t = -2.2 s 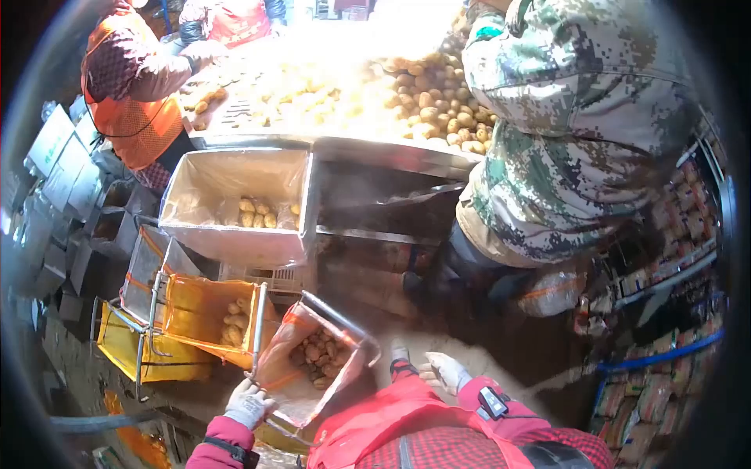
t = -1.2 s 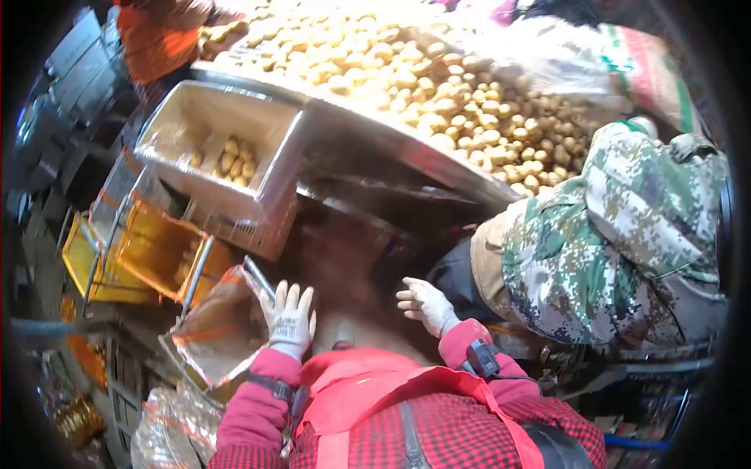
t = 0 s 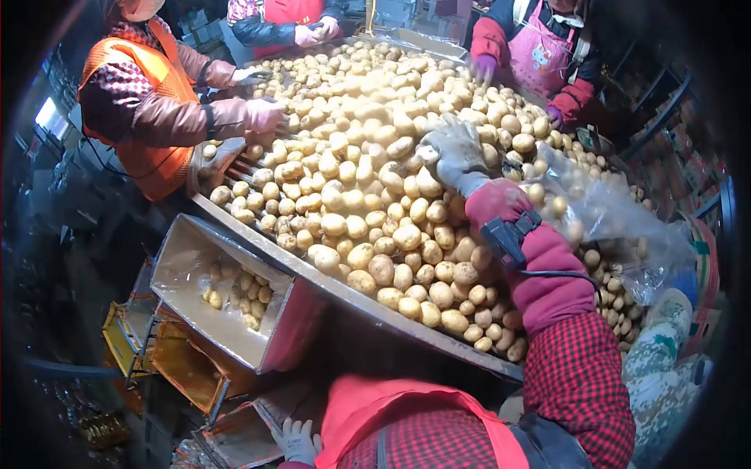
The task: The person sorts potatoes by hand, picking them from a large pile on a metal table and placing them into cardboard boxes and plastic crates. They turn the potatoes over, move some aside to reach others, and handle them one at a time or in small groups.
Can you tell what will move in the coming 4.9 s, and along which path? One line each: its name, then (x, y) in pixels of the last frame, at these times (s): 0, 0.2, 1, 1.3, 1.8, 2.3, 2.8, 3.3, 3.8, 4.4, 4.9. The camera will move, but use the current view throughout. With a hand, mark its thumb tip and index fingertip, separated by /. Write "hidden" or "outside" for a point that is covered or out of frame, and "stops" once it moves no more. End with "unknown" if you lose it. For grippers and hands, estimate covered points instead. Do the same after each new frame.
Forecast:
metal scoop: hidden hidden (677, 149) (641, 212) (574, 285) (566, 288) stops
pale round potato: hidden hidden hidden hidden hidden (371, 147) (278, 295) hidden hidden hidden hidden
left hand: (314, 434)/(307, 423) (308, 410)/(301, 400) (328, 256)/(339, 233) (333, 260)/(342, 236) (377, 150)/(366, 139) (384, 159)/(377, 153) (274, 298)/(266, 286) (244, 439)/(232, 442) (308, 252)/(299, 217) (342, 173)/(341, 154) (303, 157)/(303, 137)
right hand: (424, 152)/(426, 144) (437, 144)/(435, 136) (627, 43)/(619, 39) (547, 222)/(550, 198) (523, 286)/(530, 257) (480, 265)/(471, 244) (387, 267)/(377, 256) (373, 277)/(364, 269) (375, 260)/(369, 250) (374, 233)/(367, 228) (399, 218)/(390, 213)

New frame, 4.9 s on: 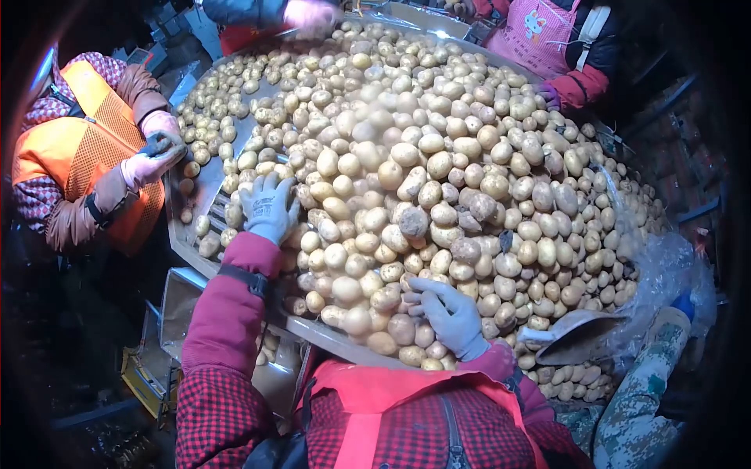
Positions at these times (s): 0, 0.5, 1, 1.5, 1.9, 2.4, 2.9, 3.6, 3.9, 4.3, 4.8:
pair of yellow potatoes: hidden hidden hidden (343, 153) (305, 203) (285, 233) (222, 332) hidden hidden hidden hidden
left hand: (297, 198)/(294, 172) (336, 180)/(338, 164) (363, 166)/(361, 150) (357, 171)/(351, 164) (296, 178)/(314, 165) (264, 223)/(278, 212) (233, 344)/(228, 338) (362, 268)/(357, 242) (315, 218)/(309, 207) (426, 238)/(430, 203) (416, 321)/(413, 277)
right hand: (424, 294)/(412, 282) (425, 296)/(414, 278) (426, 292)/(414, 276) (425, 292)/(412, 282) (425, 291)/(414, 279) (427, 289)/(415, 280) (425, 288)/(413, 278) (430, 289)/(419, 279) (431, 291)/(420, 279) (439, 283)/(428, 269) (400, 325)/(400, 288)

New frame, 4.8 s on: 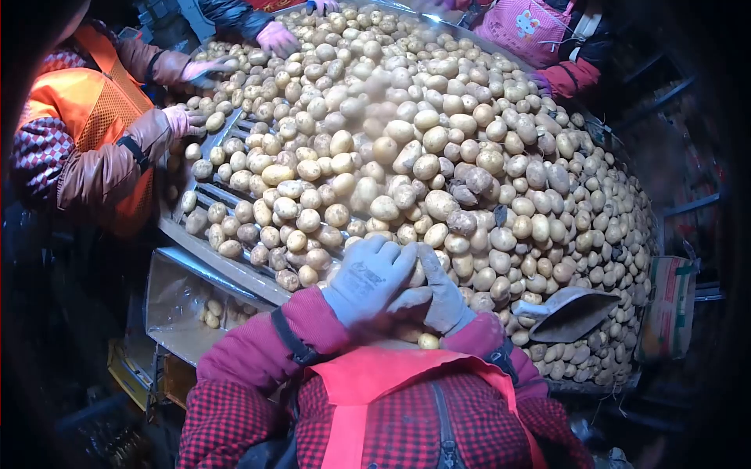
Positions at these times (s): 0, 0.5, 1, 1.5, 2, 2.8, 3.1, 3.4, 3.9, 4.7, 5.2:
pale oval potato: hidden hidden hidden hidden hidden hidden (291, 214) (231, 250) (204, 313) hidden hidden
left hand: (416, 292)/(413, 247) (383, 210)/(392, 219) (405, 230)/(427, 196) (394, 137)/(402, 103) (400, 77)/(391, 83) (323, 207)/(326, 174) (305, 218)/(290, 185) (200, 242)/(226, 219) (213, 318)/(213, 309) (339, 157)/(329, 142) (341, 144)/(337, 117)
right hand: (402, 295)/(400, 258) (397, 241)/(386, 252) (433, 228)/(434, 209) (422, 232)/(429, 206) (416, 238)/(429, 208) (421, 234)/(425, 208) (423, 233)/(423, 210) (426, 233)/(423, 214) (426, 229)/(422, 212) (404, 220)/(394, 204) (393, 204)/(381, 194)

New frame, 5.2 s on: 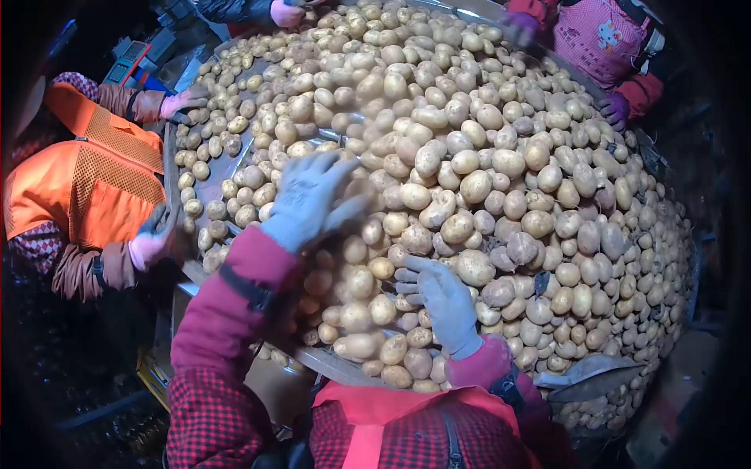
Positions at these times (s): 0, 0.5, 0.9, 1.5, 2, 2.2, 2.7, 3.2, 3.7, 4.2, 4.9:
left hand: (360, 200)/(355, 163) (317, 215)/(321, 196) (331, 195)/(340, 178) (355, 201)/(355, 185) (499, 200)/(514, 156) (509, 151)/(504, 105) (418, 163)/(421, 125) (316, 159)/(313, 128) (427, 110)/(438, 90) (343, 116)/(339, 107) (397, 117)/(401, 113)
right hand: (419, 277)/(406, 261) (427, 271)/(407, 260) (428, 272)/(408, 259) (429, 274)/(408, 259) (445, 264)/(425, 257) (452, 261)/(426, 257) (445, 270)/(418, 256) (444, 269)/(413, 258) (443, 270)/(420, 256) (440, 270)/(416, 257) (433, 282)/(412, 259)

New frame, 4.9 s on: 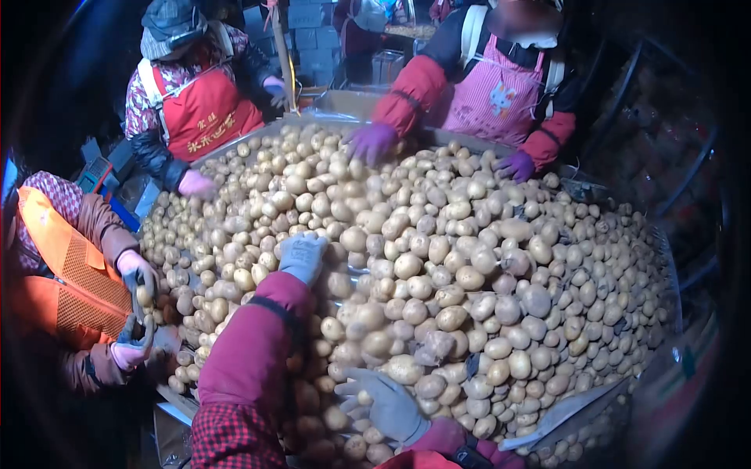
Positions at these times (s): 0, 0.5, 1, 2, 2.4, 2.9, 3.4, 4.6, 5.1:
small yellow potato: (319, 238) (215, 386) outside hidden hidden hidden hidden hidden hidden
left hand: (316, 250)/(319, 245) (217, 389)/(213, 374) outside outside (279, 419)/(276, 397) (352, 282)/(351, 263) (300, 302)/(294, 297) (310, 240)/(310, 228) (290, 291)/(288, 280)
right hand: (362, 390)/(341, 374) (359, 394)/(351, 366) (372, 383)/(360, 356) (358, 395)/(341, 374) (353, 389)/(333, 368) (352, 367)/(334, 364) (351, 379)/(333, 369) (355, 385)/(336, 371) (357, 384)/(340, 362)

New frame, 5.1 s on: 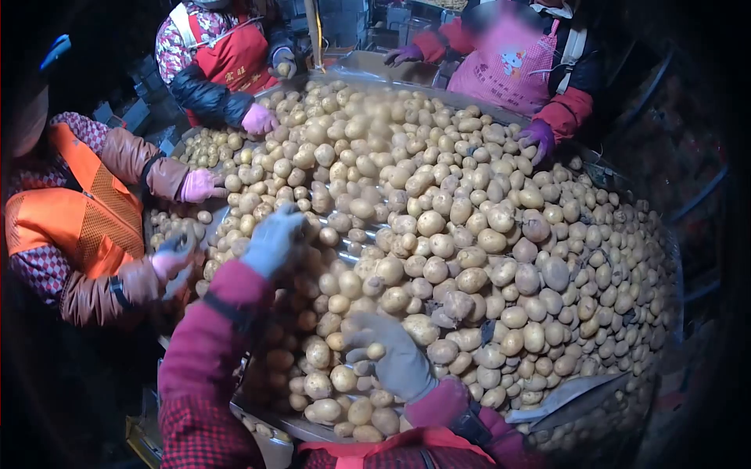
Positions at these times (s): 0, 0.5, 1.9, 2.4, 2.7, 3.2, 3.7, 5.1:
left hand: (309, 242)/(308, 230) (382, 247)/(388, 218) (359, 234)/(361, 223) (360, 253)/(365, 229) (360, 252)/(367, 230) (382, 376)/(393, 345) (392, 388)/(387, 340) (346, 204)/(344, 185)
right hand: (372, 341)/(356, 317) (394, 316)/(364, 317) (384, 323)/(354, 325) (381, 332)/(352, 326) (386, 330)/(354, 326) (359, 353)/(366, 314) (371, 350)/(370, 315) (400, 319)/(362, 319)

